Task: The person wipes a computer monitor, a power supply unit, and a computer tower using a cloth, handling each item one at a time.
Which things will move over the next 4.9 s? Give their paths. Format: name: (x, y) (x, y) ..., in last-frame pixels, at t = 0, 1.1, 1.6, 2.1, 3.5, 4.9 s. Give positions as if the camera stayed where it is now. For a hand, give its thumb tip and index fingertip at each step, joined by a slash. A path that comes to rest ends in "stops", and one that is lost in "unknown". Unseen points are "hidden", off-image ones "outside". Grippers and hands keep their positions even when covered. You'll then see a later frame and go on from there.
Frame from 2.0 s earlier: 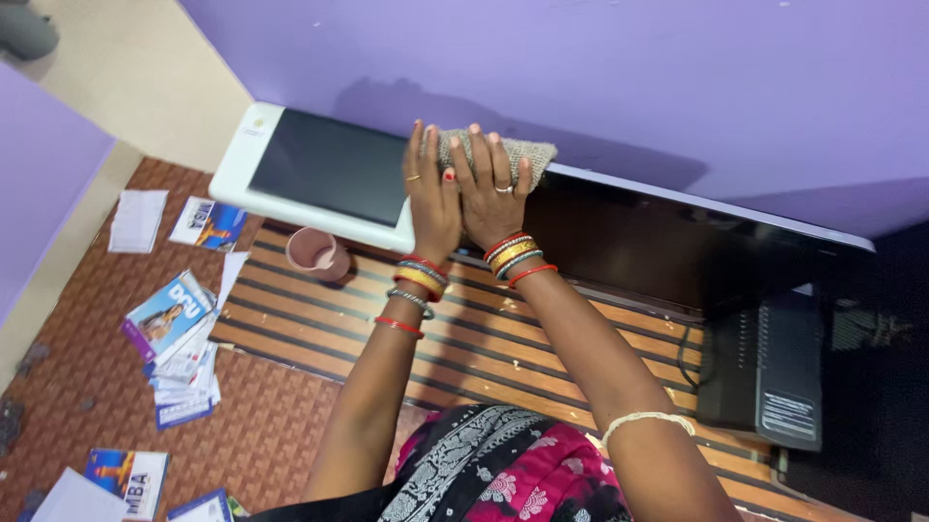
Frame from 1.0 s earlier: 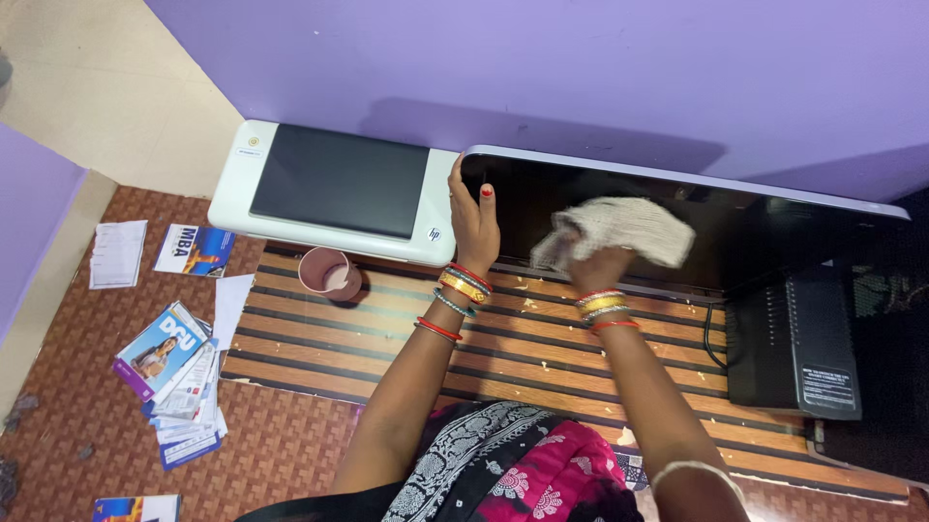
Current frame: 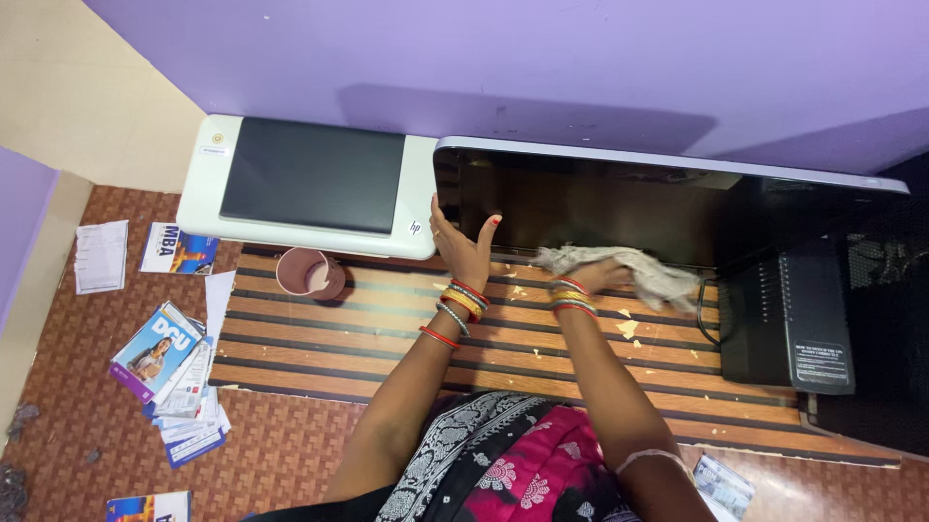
beige woven cloth: (624, 273) (632, 247) (699, 213) (738, 274) (774, 265) (803, 187)
left hand: (499, 217)/(432, 196) (490, 223)/(426, 202) (664, 247)/(663, 193) (774, 218)/(788, 165) (784, 212)/(794, 164) (775, 219)/(757, 179)
right hand: (619, 264)/(632, 274) (597, 227)/(616, 228) (624, 206)/(609, 193) (682, 243)/(680, 226) (716, 258)/(698, 265) (755, 217)/(773, 186)

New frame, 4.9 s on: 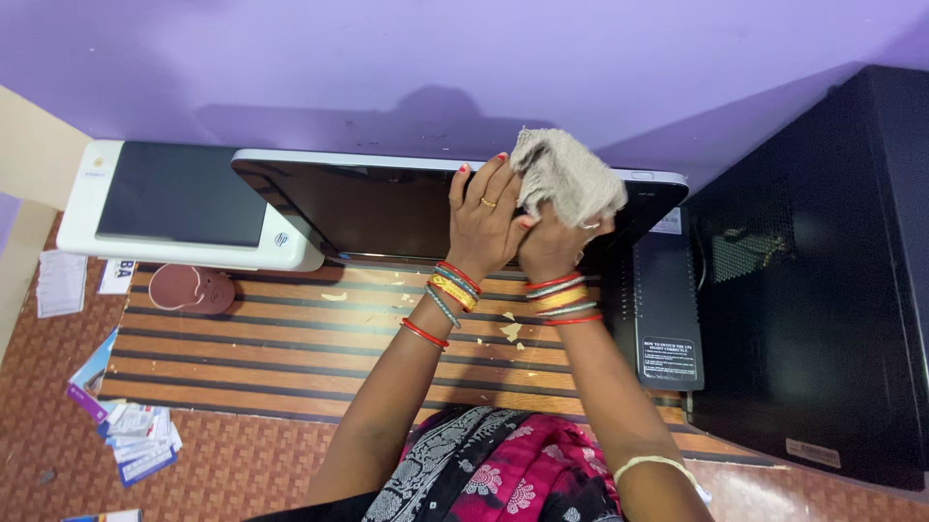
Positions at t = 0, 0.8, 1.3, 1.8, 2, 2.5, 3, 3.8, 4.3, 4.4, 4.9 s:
beige woven cloth: (566, 177) (622, 185) (504, 172) (621, 192) (622, 222) (639, 181) (528, 169) (390, 173) (299, 177) (324, 178) (262, 174)
left hand: (532, 209)/(517, 173) (538, 210)/(524, 164) (465, 215)/(432, 135) (511, 184)/(487, 139) (509, 179)/(488, 139) (508, 177)/(487, 141) (492, 212)/(473, 150) (338, 213)/(303, 150) (232, 227)/(205, 166) (227, 231)/(202, 169) (140, 232)/(123, 168)
right hand: (526, 209)/(547, 178) (591, 169)/(643, 152) (458, 184)/(458, 164) (578, 196)/(631, 156) (635, 191)/(664, 175) (640, 178)/(679, 162) (494, 202)/(500, 161) (352, 183)/(348, 149) (267, 192)/(265, 173) (306, 191)/(300, 182) (233, 179)/(225, 158)

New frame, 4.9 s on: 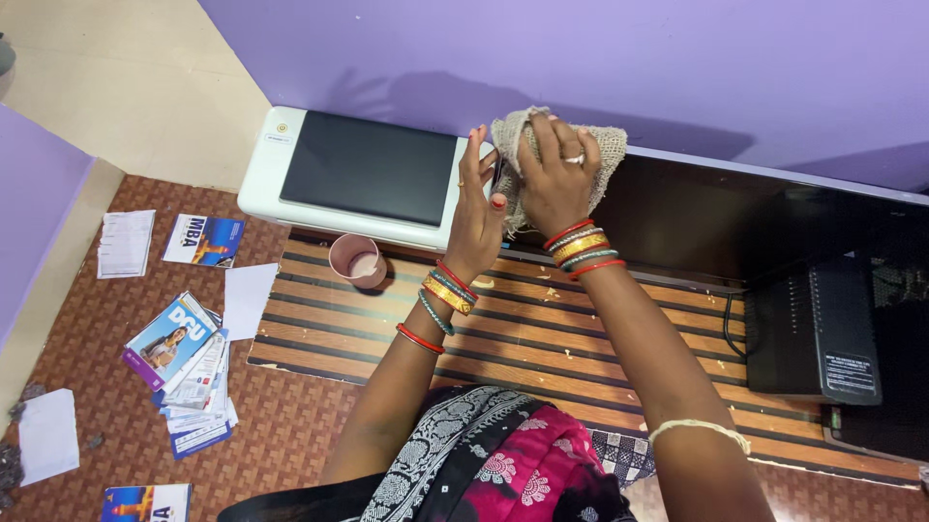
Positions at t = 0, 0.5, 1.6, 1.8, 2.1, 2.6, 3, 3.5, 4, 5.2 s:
beige woven cloth: (557, 160) (533, 199) (553, 272) (545, 272) (624, 291) (563, 219) (663, 229) (648, 257) (771, 267) (668, 296)
left hand: (502, 198)/(471, 132) (483, 199)/(459, 155) (503, 201)/(482, 159) (499, 198)/(484, 163) (508, 203)/(493, 168) (505, 202)/(481, 171) (563, 219)/(528, 162) (706, 231)/(718, 176) (719, 223)/(727, 172) (722, 228)/(741, 175)
right hand: (520, 160)/(526, 138) (502, 224)/(496, 197) (530, 239)/(564, 240) (541, 266)/(540, 236) (592, 287)/(620, 279) (506, 224)/(527, 208) (623, 217)/(669, 213) (654, 244)/(686, 255) (765, 246)/(792, 262) (712, 279)/(708, 276)

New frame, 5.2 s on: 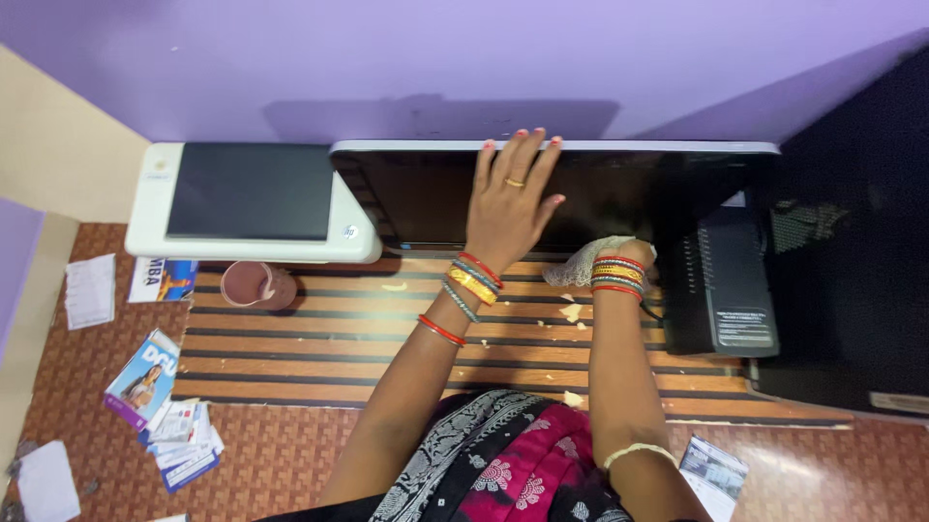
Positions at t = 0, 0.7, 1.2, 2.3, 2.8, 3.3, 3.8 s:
beige woven cloth: (592, 261) (827, 200) (759, 275) (749, 286) (751, 202) (767, 289) (732, 345)
left hand: (561, 197)/(556, 140) (665, 179)/(644, 132) (763, 309)/(728, 255) (739, 283)/(708, 253) (758, 309)/(706, 265) (747, 302)/(701, 273) (726, 319)/(693, 299)
right hand: (629, 236)/(630, 233) (883, 192)/(921, 146) (725, 305)/(719, 271) (714, 333)/(710, 318) (731, 203)/(744, 185) (759, 287)/(792, 281) (767, 339)/(732, 316)

